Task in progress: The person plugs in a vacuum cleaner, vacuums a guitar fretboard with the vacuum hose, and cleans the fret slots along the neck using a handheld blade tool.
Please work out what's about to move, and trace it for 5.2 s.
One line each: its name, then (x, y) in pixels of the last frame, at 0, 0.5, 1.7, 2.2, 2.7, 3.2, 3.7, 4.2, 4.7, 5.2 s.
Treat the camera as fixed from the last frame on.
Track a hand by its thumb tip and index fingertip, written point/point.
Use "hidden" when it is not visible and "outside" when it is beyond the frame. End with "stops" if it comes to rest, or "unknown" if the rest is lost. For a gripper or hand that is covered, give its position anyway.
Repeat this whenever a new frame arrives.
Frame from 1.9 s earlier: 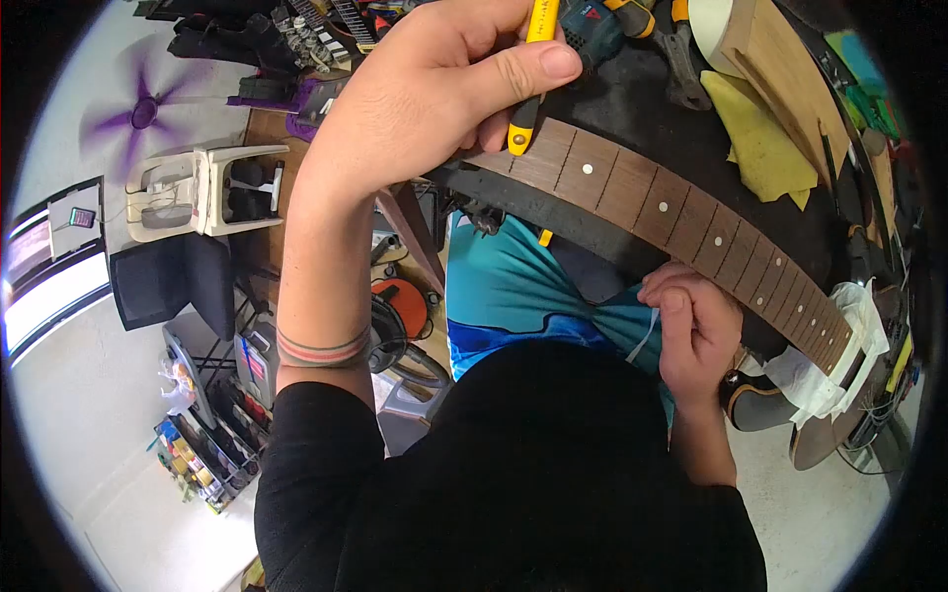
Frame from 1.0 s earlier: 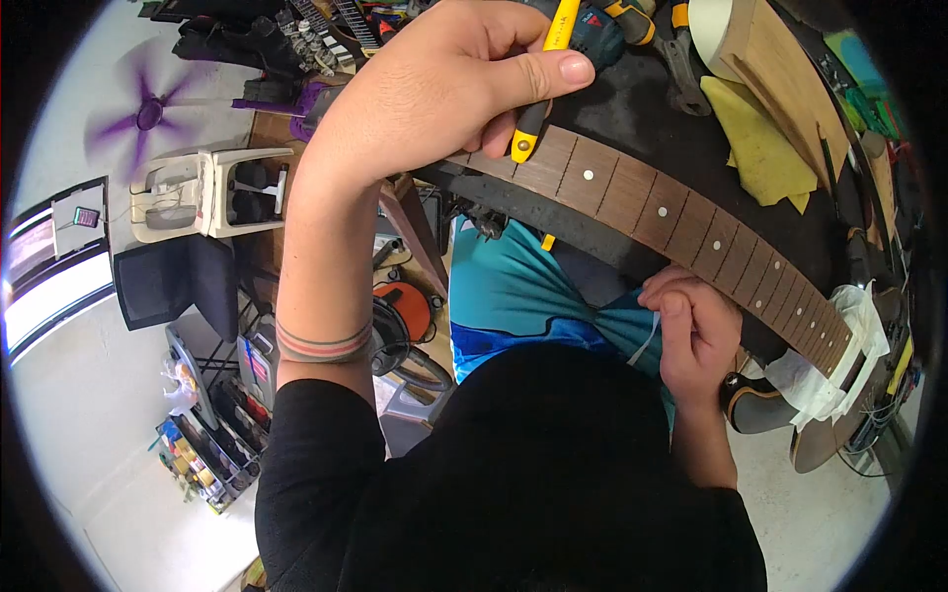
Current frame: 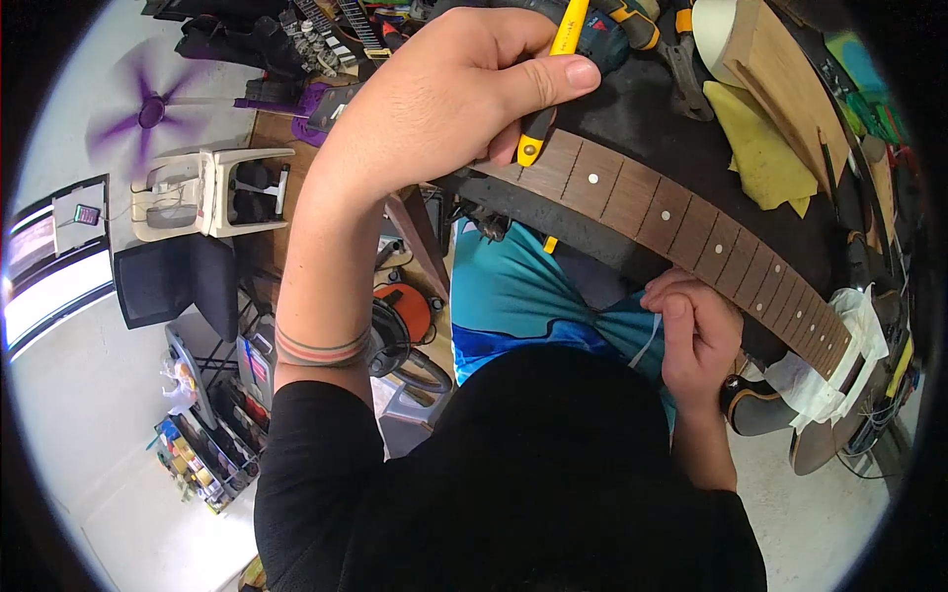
yellow and black blade tool: (557, 71) (558, 69) (256, 237) (255, 296) (426, 223) (514, 226) (527, 223) (537, 234) (528, 245) (517, 209)
left hand: (607, 74)/(565, 104) (604, 72)/(568, 107) (221, 240)/(248, 199) (264, 307)/(260, 267) (519, 212)/(499, 166) (572, 182)/(573, 160) (574, 178)/(579, 152) (584, 186)/(586, 166) (571, 202)/(559, 193) (588, 185)/(573, 175)
right hand: (664, 295)/(655, 301) (664, 294)/(656, 301) (522, 186)/(523, 115) (592, 225)/(609, 164) (645, 299)/(642, 287) (652, 291)/(653, 274) (654, 294)/(651, 280) (650, 291)/(652, 272) (647, 295)/(649, 266) (655, 292)/(646, 265)

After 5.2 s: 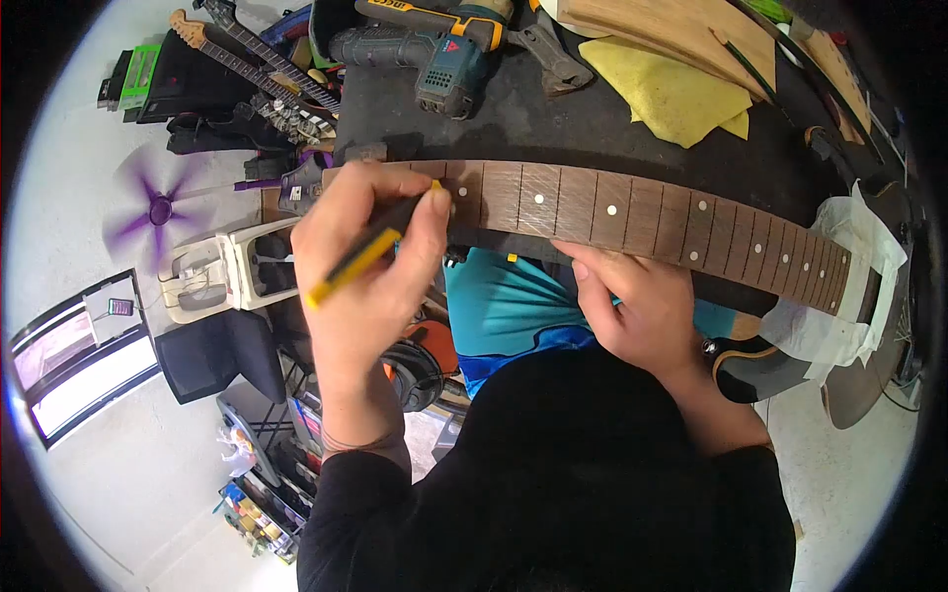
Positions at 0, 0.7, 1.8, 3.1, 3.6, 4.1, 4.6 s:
yellow and black blade tool: (378, 243) (405, 92) (425, 98) (425, 108) (427, 118) stops
left hand: (436, 201)/(419, 198) (425, 93)/(443, 108) (459, 105)/(450, 123) (455, 120)/(454, 88) (461, 137)/(457, 106) (455, 136)/(452, 108) (460, 129)/(465, 107)

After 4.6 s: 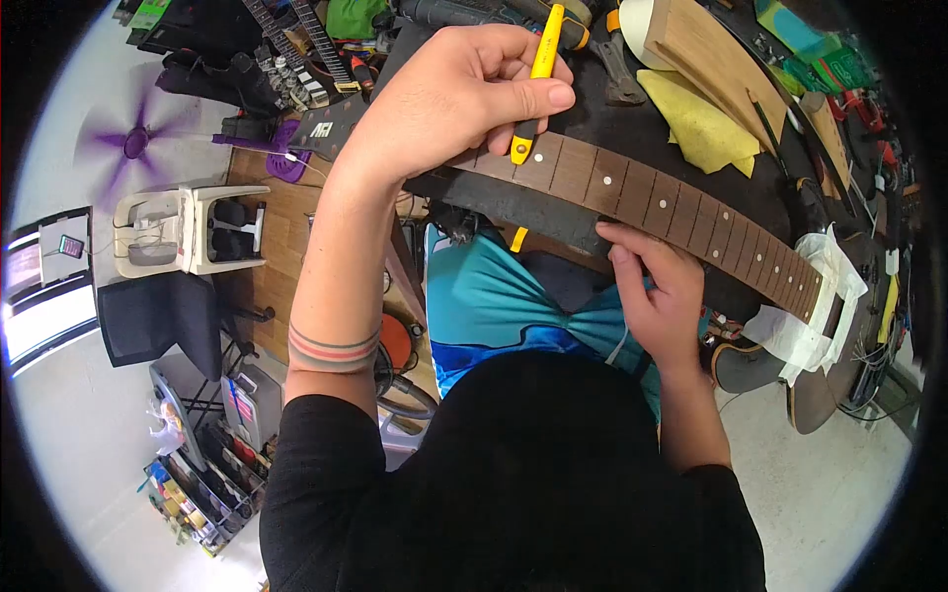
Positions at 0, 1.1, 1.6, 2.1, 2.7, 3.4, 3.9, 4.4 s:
yellow and black blade tool: (538, 84) (291, 170) (266, 213) (468, 205) (506, 201) (515, 197) (520, 200) (523, 206)
left hand: (577, 100)/(566, 86) (283, 176)/(298, 102) (282, 210)/(284, 174) (538, 182)/(533, 147) (559, 166)/(531, 162) (565, 162)/(541, 158) (565, 164)/(548, 158) (565, 173)/(548, 168)
right hand: (618, 248)/(605, 230) (500, 251)/(487, 163) (519, 302)/(499, 266) (635, 252)/(609, 251) (688, 236)/(637, 248) (689, 242)/(630, 272) (690, 244)/(636, 253) (689, 242)/(633, 252)

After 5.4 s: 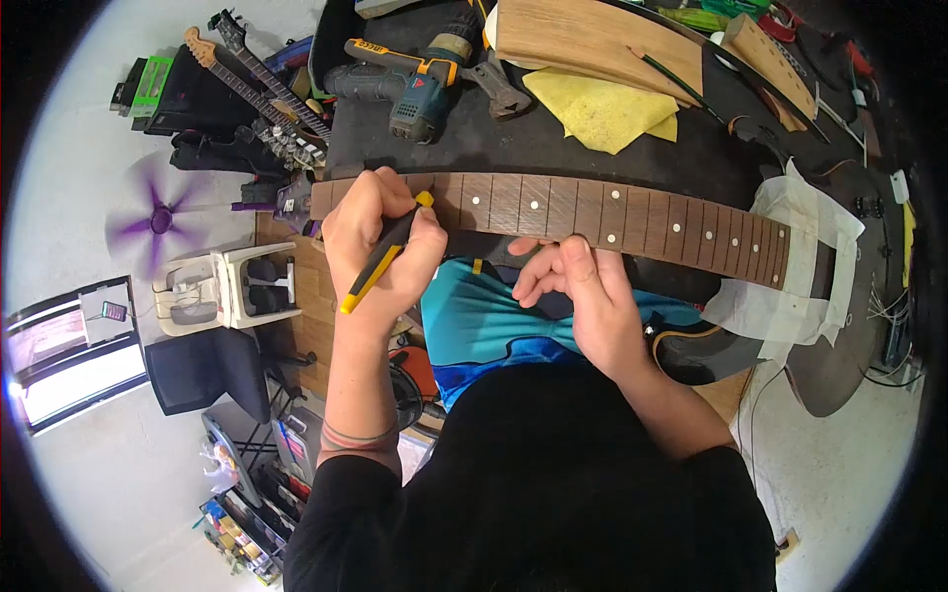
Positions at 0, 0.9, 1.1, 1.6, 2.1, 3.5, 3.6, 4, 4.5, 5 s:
yellow and black blade tool: (385, 252) (381, 240) (380, 240) (384, 240) (390, 242) (392, 147) (398, 143) (406, 133) (406, 136) (420, 141)
left hand: (426, 213)/(397, 222) (426, 196)/(399, 202) (425, 195)/(398, 201) (428, 194)/(401, 200) (429, 197)/(405, 207) (420, 167)/(430, 153) (427, 166)/(432, 159) (436, 157)/(434, 157) (416, 137)/(429, 118) (432, 143)/(440, 136)
right hand: (574, 234)/(532, 254) (572, 233)/(530, 270) (571, 235)/(530, 271) (572, 237)/(534, 273) (574, 239)/(533, 258) (575, 228)/(538, 222) (577, 229)/(535, 224) (578, 230)/(535, 215) stops

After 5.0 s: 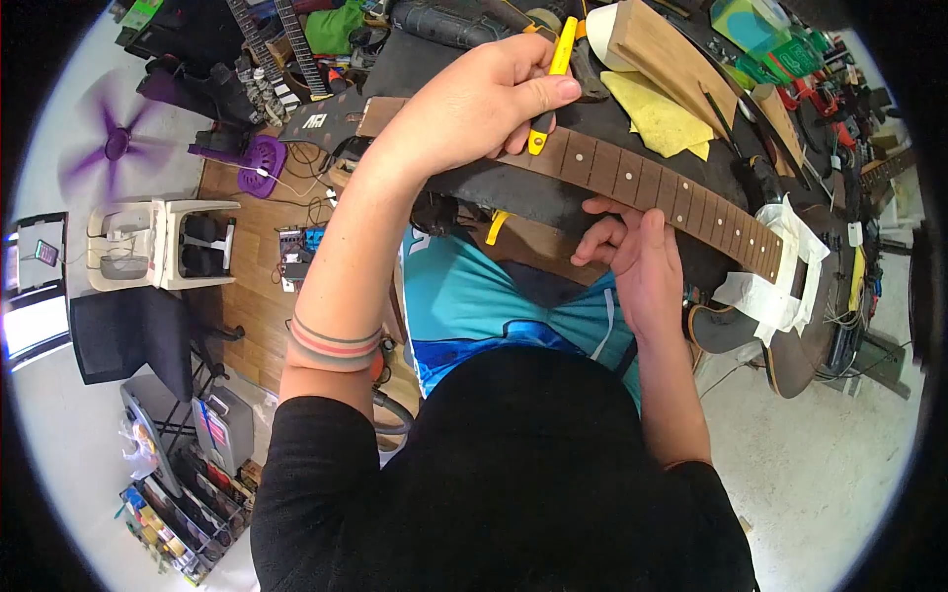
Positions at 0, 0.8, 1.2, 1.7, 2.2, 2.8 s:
yellow and black blade tool: (554, 86) (549, 86) (549, 89) (466, 32) (305, 151) (335, 196)
left hand: (580, 92)/(567, 90) (585, 86)/(558, 100) (582, 85)/(562, 94) outside (269, 140)/(310, 98) (314, 178)/(340, 126)
right hand: (663, 205)/(606, 187) (661, 204)/(606, 192) (664, 205)/(606, 187) (577, 245)/(570, 248) (518, 240)/(520, 168) (611, 268)/(645, 203)

